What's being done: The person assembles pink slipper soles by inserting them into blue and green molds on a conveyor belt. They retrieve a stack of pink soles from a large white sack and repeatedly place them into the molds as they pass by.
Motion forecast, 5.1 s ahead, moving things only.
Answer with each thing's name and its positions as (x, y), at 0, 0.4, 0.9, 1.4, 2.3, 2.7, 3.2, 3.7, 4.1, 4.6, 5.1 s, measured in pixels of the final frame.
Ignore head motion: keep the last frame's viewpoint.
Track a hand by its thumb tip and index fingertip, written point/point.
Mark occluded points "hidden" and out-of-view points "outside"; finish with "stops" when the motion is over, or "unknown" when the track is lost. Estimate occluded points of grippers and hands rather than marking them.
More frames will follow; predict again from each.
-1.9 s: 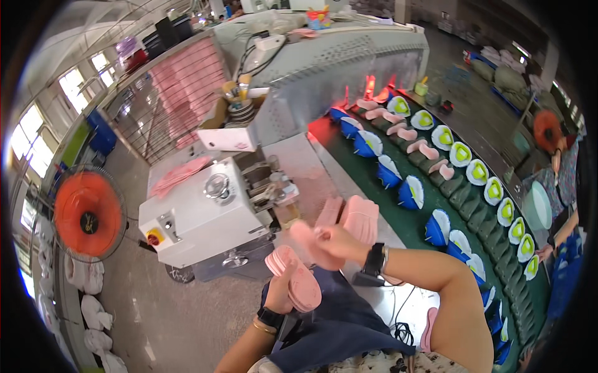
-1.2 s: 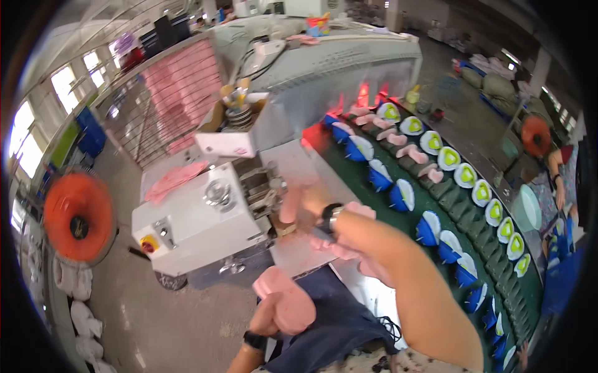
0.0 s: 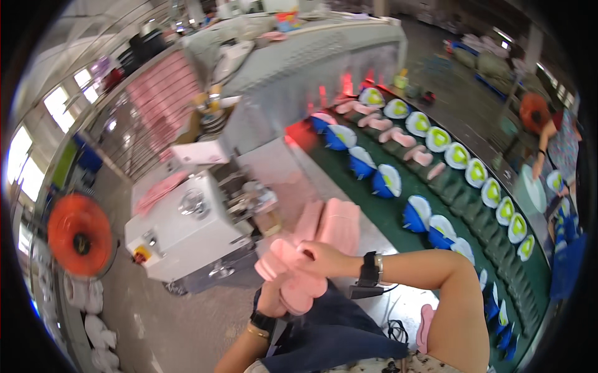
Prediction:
handful of pink insoles: (288, 283) (269, 303) (265, 304) (280, 295) (270, 302) (272, 303) (265, 301) (286, 293) (287, 291) (266, 313) (258, 309)
pink insole: (301, 266) (272, 207) (273, 180) (443, 178) (446, 173) stops
pink insole: hidden hidden hidden hidden (286, 225) (288, 205) (321, 158) (459, 187) stops
pink insole: hidden hidden hidden hidden hidden hidden hidden hidden (309, 271) (285, 197) (309, 169)
left hand: (285, 275)/(293, 270) (262, 299)/(274, 291) (258, 302)/(268, 294) (274, 287)/(285, 284) (261, 291)/(279, 288) (263, 295)/(280, 291) (255, 292)/(268, 287) (282, 286)/(292, 280) (286, 283)/(292, 278) (257, 304)/(276, 300) (245, 302)/(258, 297)
right hand: (297, 259)/(301, 256) (278, 198)/(283, 194) (280, 189)/(282, 187) (428, 185)/(430, 189) (285, 217)/(290, 204) (303, 191)/(305, 183) (313, 167)/(311, 171) (441, 189)/(444, 185) (306, 261)/(308, 256) (295, 205)/(300, 196) (298, 175)/(298, 178)

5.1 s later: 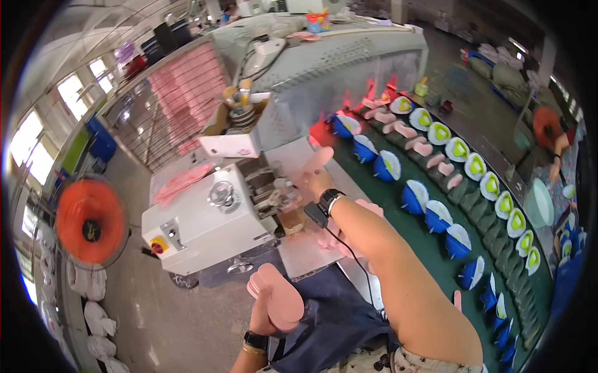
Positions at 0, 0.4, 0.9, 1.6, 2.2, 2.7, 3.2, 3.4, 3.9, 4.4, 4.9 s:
handful of pink insoles: (277, 297) (302, 288) (312, 276) (286, 301) (283, 300) (307, 291) (310, 293) (288, 309) (281, 310) (291, 302) (305, 299)
pink insole: (315, 165) (455, 181) (462, 176) stops
pink insole: hidden hidden hidden (294, 191) (330, 157) (475, 196) (468, 190) stops
pink insole: hidden hidden hidden hidden hidden hidden (329, 276) (313, 230) (306, 208) (388, 166) (479, 201)
left hand: (264, 290)/(275, 285) (297, 283)/(305, 278) (313, 274)/(314, 267) (277, 291)/(295, 289) (272, 291)/(284, 288) (304, 284)/(313, 280) (314, 282)/(318, 276) (280, 298)/(295, 294) (271, 299)/(290, 296) (281, 292)/(294, 288) (302, 292)/(312, 290)
right hand: (305, 171)/(305, 174) (442, 191)/(442, 194) (346, 227)/(344, 228) (309, 203)/(312, 192) (329, 160)/(323, 170) (465, 205)/(466, 206) (332, 266)/(336, 264) (315, 222)/(316, 224) (315, 199)/(317, 192) (379, 171)/(378, 170) (467, 202)/(471, 200)

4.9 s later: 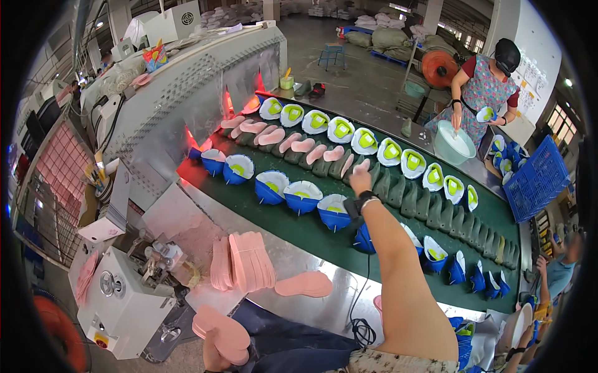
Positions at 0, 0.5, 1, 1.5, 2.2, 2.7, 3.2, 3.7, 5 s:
handful of pink insoles: (222, 334) (214, 335) (212, 351) (210, 354) (229, 339) (219, 356) (215, 354) (217, 351) (250, 349)
pink insole: hidden (213, 295) (192, 255) (185, 207) (367, 172) stops
pink insole: hidden hidden hidden hidden hidden (213, 276) (191, 243) (238, 186) (378, 177)
pink insole: (304, 285) (304, 285) (304, 285) (304, 285) (304, 285) (304, 285) (304, 285) (304, 285) (319, 293)
left hand: (215, 329)/(225, 323) (200, 323)/(212, 317) (195, 344)/(213, 335) (195, 352)/(208, 341) (222, 335)/(231, 327) (203, 348)/(216, 340) (197, 348)/(215, 339) (192, 347)/(217, 337) (254, 341)/(252, 331)
right hand: (350, 175)/(353, 172) (223, 291)/(222, 286) (198, 245)/(196, 233) (185, 218)/(185, 219) (329, 181)/(331, 174) (208, 270)/(209, 268) (200, 238)/(202, 226) (229, 199)/(230, 200) (325, 306)/(322, 289)

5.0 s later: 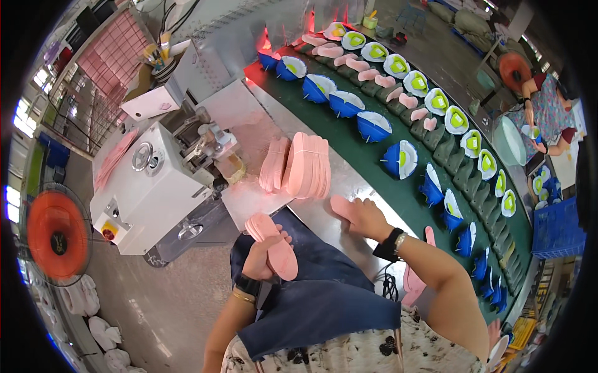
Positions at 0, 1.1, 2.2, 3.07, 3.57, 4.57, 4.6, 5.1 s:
handful of pink insoles: (272, 246) (263, 257) (254, 261) (234, 265) (257, 252) (253, 262) (253, 262) (242, 262)
pink insole: (349, 211) (309, 170) (255, 184) (252, 106) (455, 150) (450, 144) stops
pink insole: hidden hidden hidden hidden hidden (229, 136) (232, 136) (262, 101)
bundle of pink insoles: (316, 166) (326, 165) (338, 199) stops
left hand: (279, 238)/(279, 228) (261, 245)/(268, 240) (247, 250)/(262, 246) (221, 252)/(228, 245) (250, 242)/(261, 236) (246, 256)/(260, 245) (245, 256)/(259, 245) (230, 256)/(244, 250)
right hand: (353, 224)/(354, 205) (310, 172)/(334, 148) (263, 173)/(262, 173) (251, 119)/(255, 122) (444, 157)/(447, 156) (257, 147)/(260, 131) (264, 145)/(266, 128) (262, 119)/(263, 122)

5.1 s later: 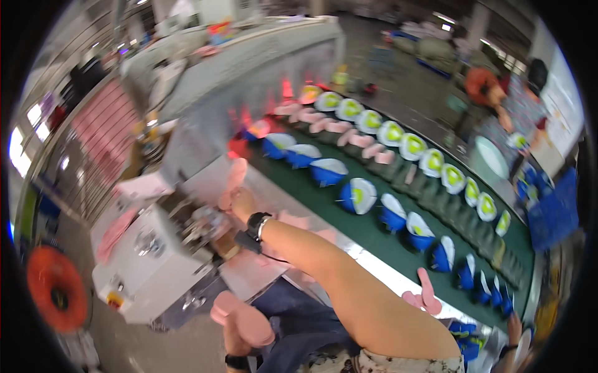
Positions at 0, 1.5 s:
handful of pink insoles: (243, 319) (255, 326)
pink insole: (234, 182) (390, 172)
left hand: (231, 315)/(242, 308) (249, 323)/(258, 309)
right hand: (237, 193)/(238, 195) (241, 224)/(240, 214)

